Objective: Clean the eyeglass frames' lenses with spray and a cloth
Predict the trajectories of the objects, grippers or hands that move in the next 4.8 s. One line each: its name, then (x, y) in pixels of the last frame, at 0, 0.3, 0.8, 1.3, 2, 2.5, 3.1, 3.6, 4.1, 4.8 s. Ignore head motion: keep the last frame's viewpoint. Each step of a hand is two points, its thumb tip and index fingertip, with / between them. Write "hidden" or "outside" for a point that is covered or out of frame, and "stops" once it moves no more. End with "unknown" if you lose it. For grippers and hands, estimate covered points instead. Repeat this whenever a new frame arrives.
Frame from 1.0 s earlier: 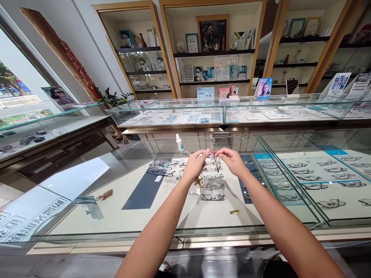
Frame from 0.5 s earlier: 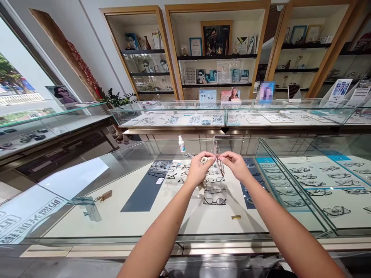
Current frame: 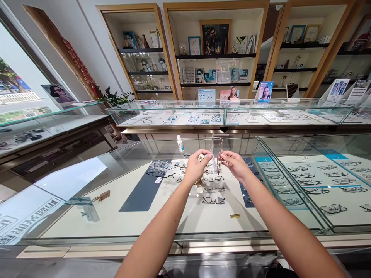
thin rose-gold round eyeglasses: (219, 158) (219, 154) (228, 147) (218, 154) (225, 153) (229, 151) (233, 151) (226, 156) (218, 160) (224, 154)
small white spray bottle: (180, 144) (180, 144) (180, 144) (180, 144) (180, 144) (183, 145) (199, 144) (207, 161) (204, 160) (215, 164)
beige cleaning cloth: (200, 179) (198, 177) (196, 178) (198, 181) (188, 170) (182, 163) (192, 169) (204, 179) (204, 175) (209, 178)
left hand: (212, 155)/(211, 157) (209, 152)/(206, 150) (209, 152)/(204, 158) (209, 151)/(211, 160) (185, 144)/(179, 139) (186, 141)/(184, 139) (202, 138)/(196, 141) (211, 155)/(207, 158) (209, 150)/(208, 162) (222, 162)/(216, 167)
right hand: (221, 155)/(221, 156) (228, 150)/(228, 150) (231, 148)/(233, 149) (215, 165)/(218, 167) (224, 156)/(227, 157) (228, 152)/(230, 154) (234, 149)/(234, 150) (228, 153)/(229, 154) (218, 161)/(220, 162) (224, 152)/(226, 154)

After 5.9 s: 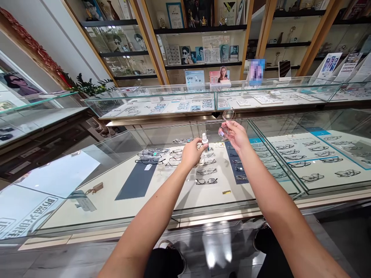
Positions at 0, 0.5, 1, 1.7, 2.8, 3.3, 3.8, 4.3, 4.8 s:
thin rose-gold round eyeglasses: (226, 124) (228, 122) (219, 127) (212, 131) (209, 132) stops
beige cleaning cloth: (198, 161) (187, 153) (196, 148) (201, 158) (205, 157) (210, 158) (209, 163) (210, 160) (212, 155)
left hand: (207, 145)/(205, 143) (186, 135)/(184, 130) (196, 133)/(189, 137) (207, 140)/(198, 142) (211, 143)/(211, 144) (217, 151)/(215, 145) (218, 151)/(216, 147) (210, 142)/(211, 139) (214, 146)/(214, 144)
right hand: (225, 122)/(227, 125) (227, 120)/(230, 122) (220, 128)/(222, 129) (212, 133)/(215, 134) (211, 133)/(213, 135) (210, 132)/(213, 135) (207, 136)/(211, 138) (206, 137)/(207, 140) (209, 134)/(210, 138)

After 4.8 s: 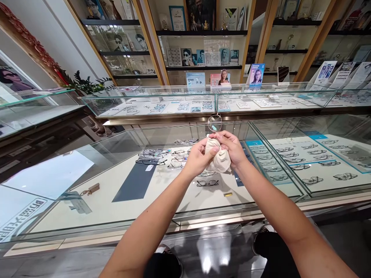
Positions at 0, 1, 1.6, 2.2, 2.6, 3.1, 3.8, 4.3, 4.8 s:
thin rose-gold round eyeglasses: (214, 134) (213, 139) (210, 145) (209, 152) (211, 155) (211, 156) (240, 131) (220, 148) (222, 147)
beige cleaning cloth: (219, 156) (207, 154) (206, 151) (205, 158) (205, 154) (204, 154) (228, 184) stops
left hand: (221, 146)/(220, 145) (204, 134)/(205, 143) (208, 140)/(204, 137) (203, 135)/(201, 146) (212, 143)/(204, 145) (207, 138)/(203, 145) (232, 161)/(228, 145) (225, 159)/(214, 134) (223, 156)/(213, 138)
right hand: (216, 135)/(216, 139) (215, 142)/(216, 147) (210, 146)/(213, 151) (206, 156)/(213, 159) (207, 154)/(213, 157) (205, 156)/(210, 158) (243, 130)/(242, 136) (224, 154)/(228, 158) (227, 147)/(230, 154)

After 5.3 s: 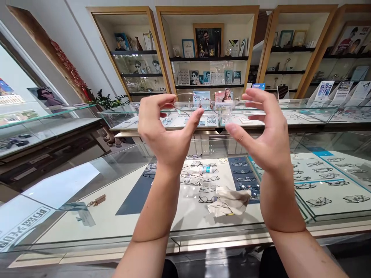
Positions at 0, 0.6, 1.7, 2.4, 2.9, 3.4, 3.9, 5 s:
left hand: (195, 111)/(176, 98) (201, 117)/(184, 104) (202, 115)/(190, 106) (203, 117)/(192, 110) stops
right hand: (227, 125)/(242, 90) (221, 121)/(226, 101) (229, 117)/(229, 102) (228, 118)/(229, 105) (228, 118)/(229, 106) (228, 119)/(229, 109) (226, 121)/(227, 111) (227, 119)/(229, 107)

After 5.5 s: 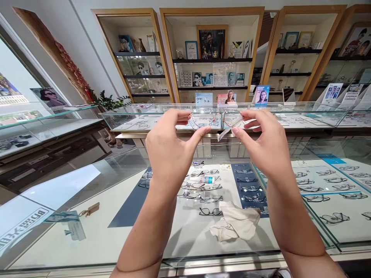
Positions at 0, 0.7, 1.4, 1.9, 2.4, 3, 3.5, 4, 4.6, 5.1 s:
thin rose-gold round eyeglasses: (217, 120) (218, 112) (220, 116) (226, 117) (226, 119) (237, 100) (238, 110) (226, 117) (241, 108) (190, 149)
small white spray bottle: (205, 179) (205, 179) (205, 179) (205, 179) (205, 179) (205, 179) (205, 179) (205, 179) (212, 174) (149, 127)
left hand: (211, 126)/(192, 118) (211, 122)/(188, 107) (214, 124)/(190, 106) (218, 126)/(193, 108) (218, 126)/(195, 106) (208, 115)/(203, 113) (225, 123)/(230, 136) (209, 171)/(210, 169) (215, 180)/(213, 175) (148, 123)/(144, 127)
right hand: (236, 129)/(238, 117) (238, 125)/(242, 104) (254, 110)/(248, 108) (262, 108)/(254, 107) (259, 111)/(255, 105) (249, 118)/(241, 106) (231, 125)/(233, 123) (230, 123)/(232, 124) (238, 119)/(241, 117) (200, 150)/(199, 150)

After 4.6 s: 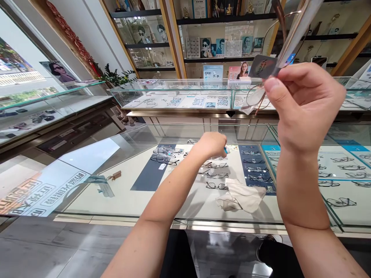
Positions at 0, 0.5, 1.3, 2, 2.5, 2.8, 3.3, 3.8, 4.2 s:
thin rose-gold round eyeglasses: (272, 62) (198, 124) (192, 156) (195, 157) (195, 157) hidden hidden hidden hidden
small white spray bottle: (221, 152) (149, 91) (163, 82) (161, 76) (188, 72) (222, 150) (217, 152) (215, 155) (195, 143)
dark-framed eyeglasses: (193, 141) (193, 141) (193, 141) (196, 142) (227, 126) (234, 137) (224, 144) (221, 150) (213, 151)
left hand: (221, 159)/(220, 155) (149, 90)/(144, 96) (167, 89)/(154, 94) (179, 92)/(159, 90) (211, 104)/(205, 90) (224, 142)/(219, 145) (222, 140)/(217, 144) (219, 145)/(212, 148) (205, 133)/(201, 136)
right hand: (261, 84)/(264, 82) (207, 128)/(206, 128) (192, 154)/(196, 155) (196, 145)/(198, 145) (236, 114)/(224, 125) (249, 128)/(231, 136) (229, 141)/(220, 140) (225, 148)/(218, 147) (224, 150)/(223, 151)

